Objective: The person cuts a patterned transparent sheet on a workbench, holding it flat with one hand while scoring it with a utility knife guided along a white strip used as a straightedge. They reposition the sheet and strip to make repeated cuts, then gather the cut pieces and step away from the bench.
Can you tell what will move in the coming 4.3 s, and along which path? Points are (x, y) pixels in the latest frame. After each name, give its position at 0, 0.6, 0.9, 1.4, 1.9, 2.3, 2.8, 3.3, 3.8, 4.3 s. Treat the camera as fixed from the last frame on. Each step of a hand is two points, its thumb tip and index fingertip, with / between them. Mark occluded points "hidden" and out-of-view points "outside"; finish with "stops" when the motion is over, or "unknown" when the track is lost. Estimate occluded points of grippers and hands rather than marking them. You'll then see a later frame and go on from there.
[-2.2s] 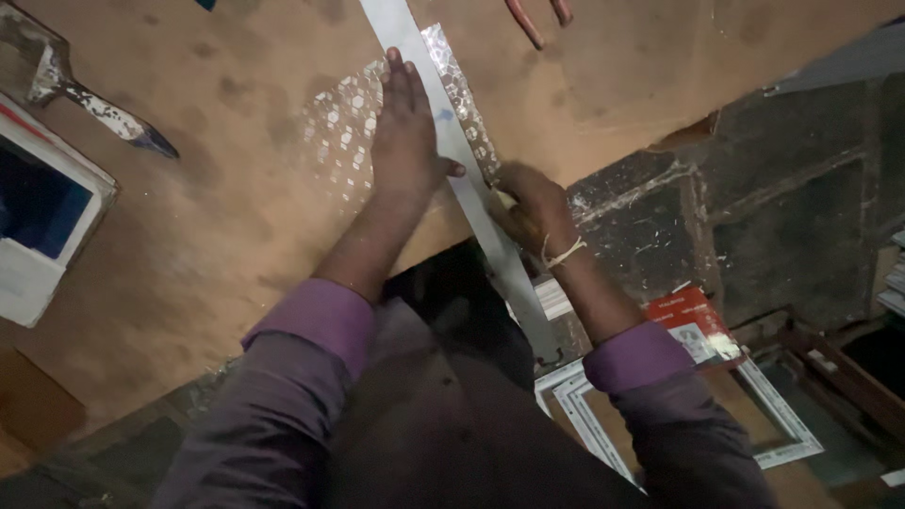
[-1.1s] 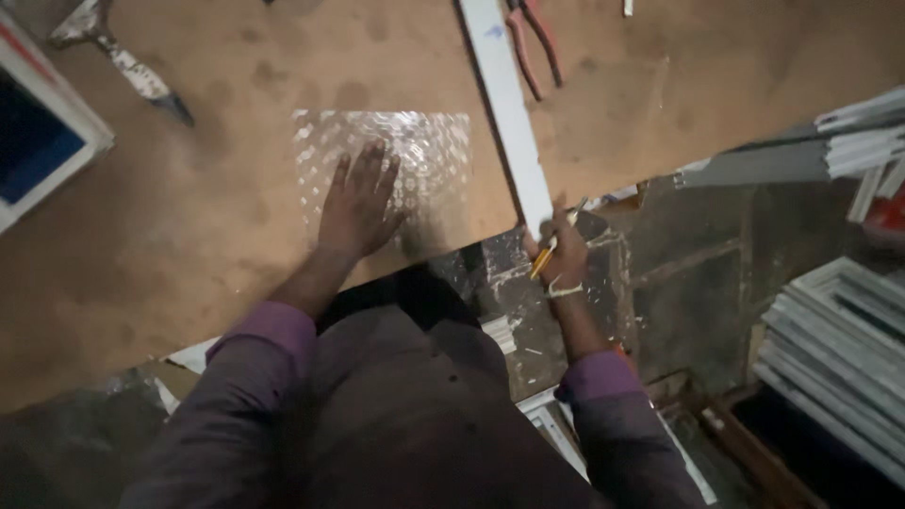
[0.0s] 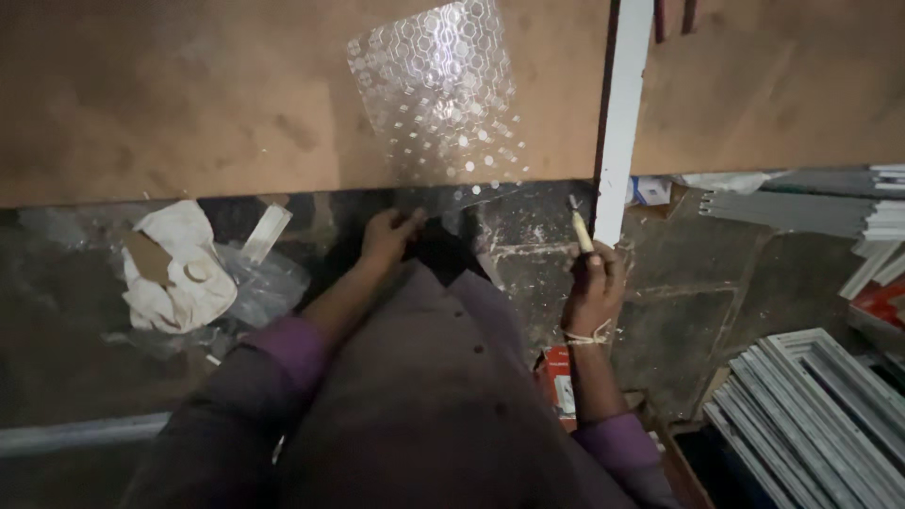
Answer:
patterned transparent sheet: (438, 106) (431, 138) (431, 142) (436, 151) (448, 149) (446, 154) stops
long white straightedge: (624, 106) (602, 196) stops
yellow-handled cutter: (584, 238) (489, 255) (491, 251) (484, 246) (474, 244) (457, 249) (431, 252) (420, 248) stops
left hand: (425, 210)/(415, 218) (387, 212)/(386, 213) (388, 213)/(391, 218) (395, 214)/(396, 218) (405, 213)/(406, 220) (403, 215)/(408, 224) (403, 222)/(406, 225) (401, 221)/(399, 224) (402, 226)/(396, 226) (399, 224)/(390, 227)
right hand: (597, 262)/(591, 243) (485, 271)/(481, 264) (479, 266)/(476, 256) (471, 262)/(471, 261) (459, 265)/(460, 256) (445, 269)/(446, 258) (424, 273)/(424, 260) (415, 267)/(413, 259) (415, 261)/(414, 254) (419, 258)/(418, 246)

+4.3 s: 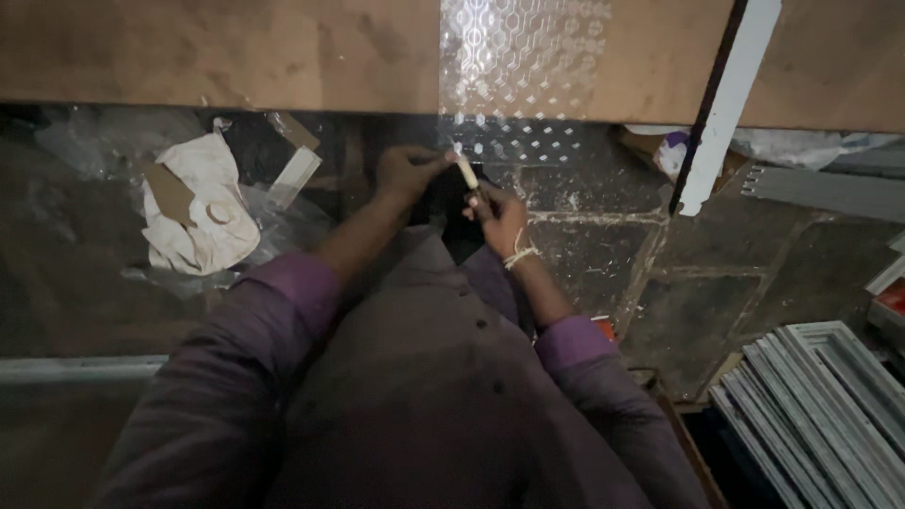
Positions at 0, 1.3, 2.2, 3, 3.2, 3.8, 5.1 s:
patterned transparent sheet: (519, 76) (506, 73) (504, 73) (502, 67) (502, 62) (500, 63) (492, 41)
yellow-handled cutter: (470, 178) (509, 186) (554, 189) (491, 180) (473, 178) (469, 178) outside
left hand: (456, 151)/(442, 156) (447, 154)/(434, 158) (444, 153)/(424, 145) (444, 157)/(433, 158) (443, 156)/(434, 156) (439, 158)/(434, 157) (385, 108)/(371, 123)
right hand: (470, 194)/(468, 181) (505, 196)/(499, 185) (549, 198)/(539, 192) (495, 198)/(495, 189) (481, 196)/(483, 182) (480, 192)/(480, 181) outside

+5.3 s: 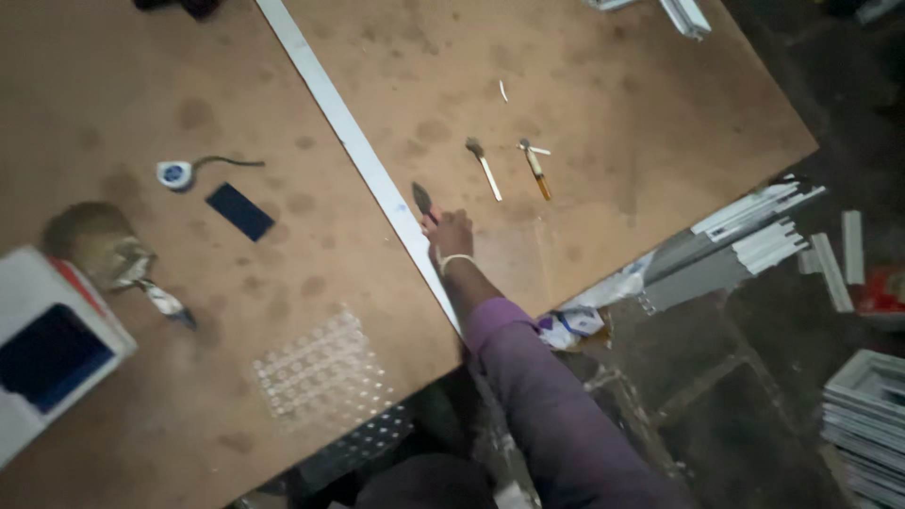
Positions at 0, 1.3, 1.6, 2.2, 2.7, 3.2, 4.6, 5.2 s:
patterned transparent sheet: (331, 386) (331, 386) (331, 386) (350, 378) stops
red-handled pliers: (428, 212) outside outside (464, 487) (465, 473) (461, 470) (448, 466) (449, 468)
left hand: (291, 463)/(289, 474) outside outside (344, 364)/(329, 345) (345, 366)/(330, 348) (344, 368)/(330, 349) (347, 369)/(322, 348) (345, 371)/(321, 349)
right hand: (422, 219)/(440, 215) outside/(426, 493) outside (461, 507)/(461, 478) (462, 505)/(457, 489) (461, 500)/(456, 489) (440, 472)/(448, 471) (441, 473)/(450, 472)

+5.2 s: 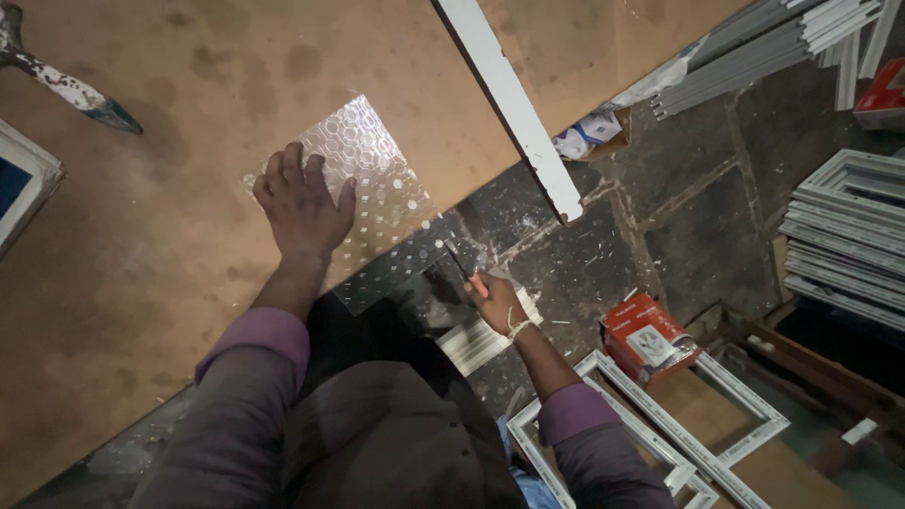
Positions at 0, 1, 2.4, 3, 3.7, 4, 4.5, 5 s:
patterned transparent sheet: (353, 198) (351, 197) (334, 197) (323, 208) (323, 207) (340, 196) (364, 187) (366, 192)
red-handled pliers: (472, 279) (493, 289) (523, 447) (599, 304) (602, 84) (636, 151) (467, 309) (463, 297)
left hand: (351, 184)/(316, 158) (354, 184)/(319, 158) (328, 171)/(298, 149) (315, 187)/(280, 165) (316, 198)/(286, 182) (336, 197)/(304, 174) (359, 180)/(332, 157) (361, 176)/(333, 151)
right hand: (466, 283)/(472, 282) (481, 288)/(482, 302) (522, 419)/(505, 436) (597, 273)/(592, 277) (591, 81)/(616, 108) (652, 153)/(652, 151) (463, 321)/(464, 298) (459, 307)/(464, 299)

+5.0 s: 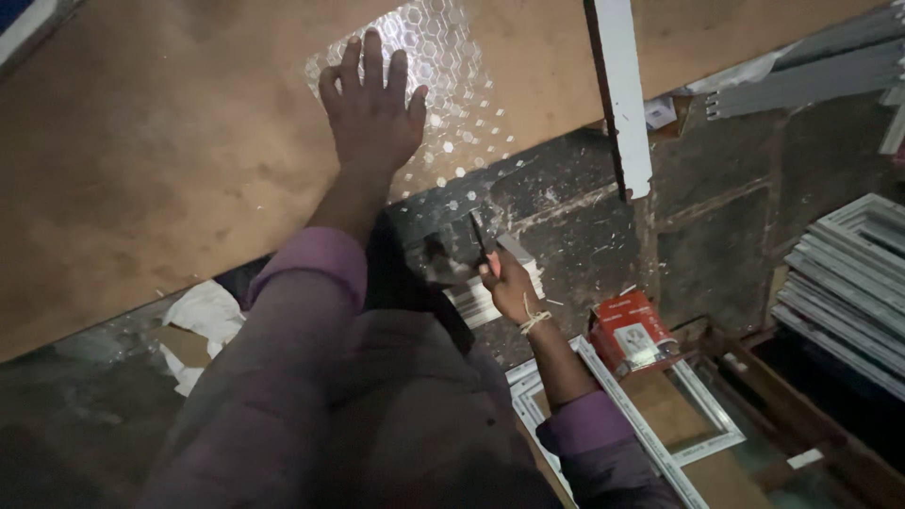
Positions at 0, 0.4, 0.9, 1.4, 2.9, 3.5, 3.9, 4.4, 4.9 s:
red-handled pliers: (489, 254) (488, 247) (490, 245) (487, 246) (660, 227) (769, 57) (713, 11) (697, 47) (730, 85)
long patterned transparent offcut: hidden hidden hidden hidden (679, 164) outside outside outside outside
left hand: (420, 90)/(396, 52) (422, 89)/(397, 50) (421, 89)/(395, 50) (419, 91)/(393, 51) (423, 93)/(397, 55) (415, 96)/(390, 59) (369, 256)/(341, 250) (350, 265)/(318, 264) (321, 265)/(287, 269)
right hand: (483, 264)/(488, 256) (484, 257)/(490, 258) (486, 254)/(494, 249) (479, 250)/(486, 259) (648, 224)/(641, 233) (735, 57)/(739, 81) (698, 27)/(698, 45) (680, 50)/(668, 86) (713, 83)/(704, 104)

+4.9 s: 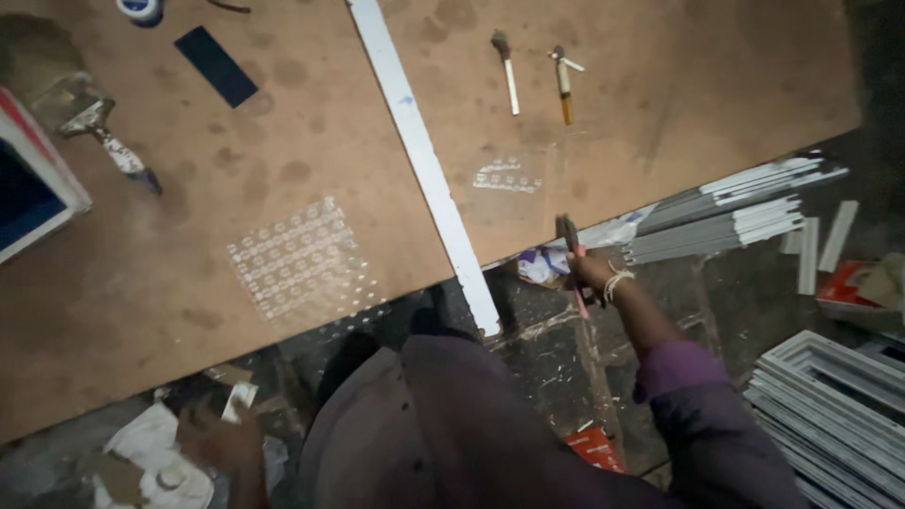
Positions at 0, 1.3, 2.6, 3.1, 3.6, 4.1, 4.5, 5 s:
patterned transparent sheet: (304, 271) (304, 271) (354, 248) (358, 239) stops
long white straightedge: (420, 148) (414, 147) (387, 134) (367, 155) (365, 163) (362, 179) stops
red-handled pliers: (574, 254) (620, 153) stops
left hand: (235, 395)/(203, 398) (300, 361)/(268, 350) (380, 259)/(364, 215) (374, 255)/(375, 219) (376, 260)/(375, 225) stops
right hand: (563, 252)/(566, 266) (456, 295)/(475, 270) (405, 340)/(428, 323) (407, 345)/(425, 330) (406, 352)/(426, 337) stops

